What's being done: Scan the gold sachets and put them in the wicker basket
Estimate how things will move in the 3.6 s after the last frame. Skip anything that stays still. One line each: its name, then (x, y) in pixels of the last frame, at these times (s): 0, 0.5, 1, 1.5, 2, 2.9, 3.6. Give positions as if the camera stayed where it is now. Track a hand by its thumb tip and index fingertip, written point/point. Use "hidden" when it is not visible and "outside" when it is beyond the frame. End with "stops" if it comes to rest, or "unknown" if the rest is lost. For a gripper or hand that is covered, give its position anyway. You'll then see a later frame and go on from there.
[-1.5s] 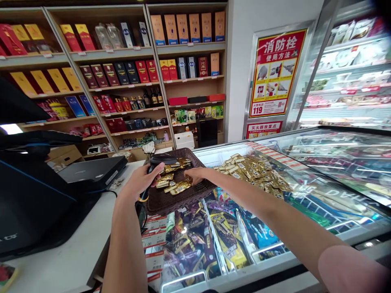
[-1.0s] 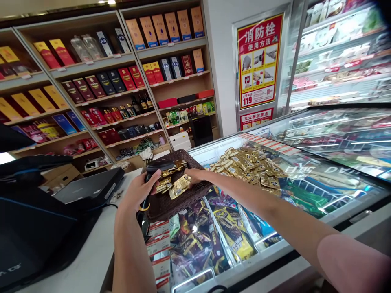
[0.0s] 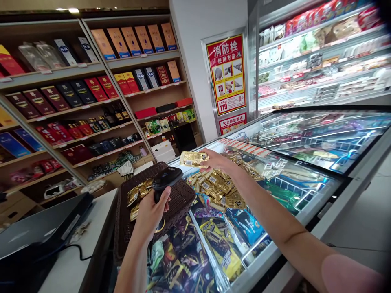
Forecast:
black handheld barcode scanner: (165, 181) (149, 182) (145, 182) (113, 197) (106, 200) (118, 196) (154, 183)
gold sachet: (194, 159) (225, 146) hidden hidden hidden hidden hidden
gold sachet: hidden hidden hidden hidden hidden (169, 205) (197, 171)
left hand: (171, 187)/(170, 197) (157, 187)/(154, 196) (150, 188)/(148, 196) (119, 197)/(121, 207) (114, 200)/(118, 209) (124, 197)/(127, 206) (158, 186)/(159, 194)
right hand: (200, 164)/(197, 156) (229, 151)/(230, 144) (227, 155)/(229, 152) (173, 189)/(176, 186) (148, 216)/(149, 209) (156, 207)/(156, 199) (203, 166)/(203, 160)

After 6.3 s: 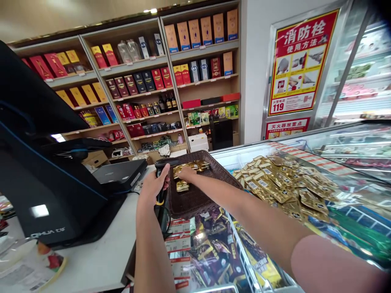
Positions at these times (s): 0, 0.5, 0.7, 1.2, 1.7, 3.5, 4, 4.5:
black handheld barcode scanner: (162, 168) (169, 162) (178, 160) (197, 161) (223, 169) (162, 173) (166, 170) (197, 157)
gold sachet: (180, 171) (203, 159) (219, 159) (241, 154) (244, 163) hidden hidden hidden
gold sachet: hidden hidden hidden hidden hidden (187, 180) (206, 171) (229, 160)
left hand: (172, 165)/(168, 176) (176, 162)/(174, 172) (184, 162)/(180, 171) (205, 165)/(197, 175) (230, 177)/(218, 188) (171, 171)/(166, 183) (175, 169)/(168, 181) (204, 162)/(196, 171)
right hand: (179, 173)/(182, 171) (211, 148)/(210, 147) (224, 151)/(224, 152) (242, 147)/(246, 154) (243, 151)/(251, 160) (182, 179)/(186, 177) unknown

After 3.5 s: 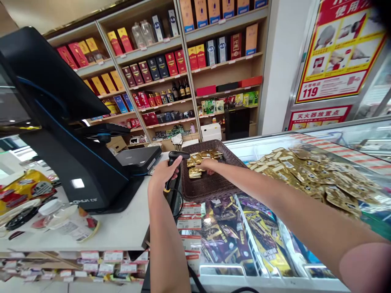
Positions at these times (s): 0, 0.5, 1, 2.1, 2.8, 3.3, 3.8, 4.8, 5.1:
black handheld barcode scanner: (175, 158) (179, 155) (211, 144) (225, 147) (231, 148) (221, 146) (196, 152) (178, 151) (192, 147)
gold sachet: (199, 167) (218, 159) (244, 149) (259, 142) (258, 142) (274, 152) hidden hidden hidden
gold sachet: hidden hidden hidden hidden hidden hidden hidden (207, 156) (228, 169)
left hand: (184, 156)/(178, 167) (188, 155)/(181, 166) (218, 150)/(209, 158) (232, 154)/(222, 161) (239, 153)/(228, 165) (228, 150)/(219, 159) (204, 154)/(195, 164) (187, 150)/(182, 161) (199, 149)/(194, 158)

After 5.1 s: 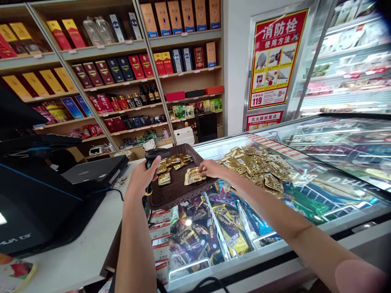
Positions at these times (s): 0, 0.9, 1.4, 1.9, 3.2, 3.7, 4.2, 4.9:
black handheld barcode scanner: (155, 156) (173, 152) (181, 153) (182, 152) (186, 155) (188, 155) (193, 156) (171, 156)
gold sachet: (195, 173) (208, 152) (215, 143) (213, 146) (219, 145) (216, 152) (217, 151) hidden
left hand: (162, 158)/(159, 167) (180, 155)/(173, 165) (186, 157)/(182, 166) (188, 157)/(182, 166) (191, 160)/(186, 168) (194, 160)/(188, 169) (197, 161)/(191, 171) (177, 159)/(172, 169)
right hand: (200, 175)/(200, 172) (217, 152)/(213, 149) (221, 146)/(219, 145) (221, 150)/(216, 146) (227, 147)/(223, 145) (222, 151)/(220, 150) (224, 149)/(221, 149) (241, 150)/(244, 147)

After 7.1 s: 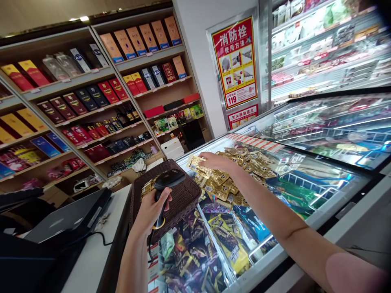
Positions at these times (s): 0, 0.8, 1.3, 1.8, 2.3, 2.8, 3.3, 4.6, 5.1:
black handheld barcode scanner: (167, 181) (164, 183) (147, 186) (123, 199) (101, 212) (113, 200) (134, 188) (164, 184) (167, 184)
gold sachet: (197, 162) (212, 154) hidden hidden hidden hidden hidden hidden hidden
gold sachet: hidden hidden hidden hidden (144, 208) (172, 187) (199, 160) (198, 164) (199, 166)
left hand: (171, 187)/(170, 197) (167, 188)/(168, 198) (151, 191)/(149, 202) unknown
right hand: (200, 166)/(198, 163) (214, 155)/(212, 151) unknown

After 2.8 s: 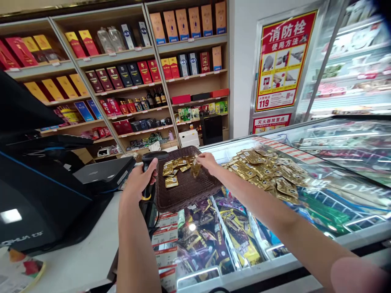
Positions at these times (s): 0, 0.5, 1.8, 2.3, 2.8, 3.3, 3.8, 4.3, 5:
black handheld barcode scanner: (152, 160) (171, 155) (199, 158) (202, 159) (200, 159) (189, 154) (161, 167) (148, 166) (160, 162)
gold sachet: (195, 167) (230, 148) (225, 152) (225, 154) (227, 156) (237, 156) hidden hidden hidden
gold sachet: (172, 182) (172, 182) (172, 182) (172, 182) (172, 182) (172, 182) (172, 182) (168, 183) (201, 174)
left hand: (160, 160)/(157, 170) (177, 158)/(172, 168) (204, 164)/(197, 173) (208, 165)/(199, 172) (205, 166)/(198, 173) (195, 161)/(188, 170) (170, 170)/(160, 182) (156, 169)/(150, 181) (169, 166)/(162, 177)
right hand: (195, 157)/(196, 157) (225, 143)/(226, 143) (226, 148)/(223, 145) (226, 149)/(223, 146) (228, 150)/(225, 147) (241, 154)/(240, 151) (223, 158)/(221, 156) (168, 189)/(168, 185) (204, 169)/(205, 168)

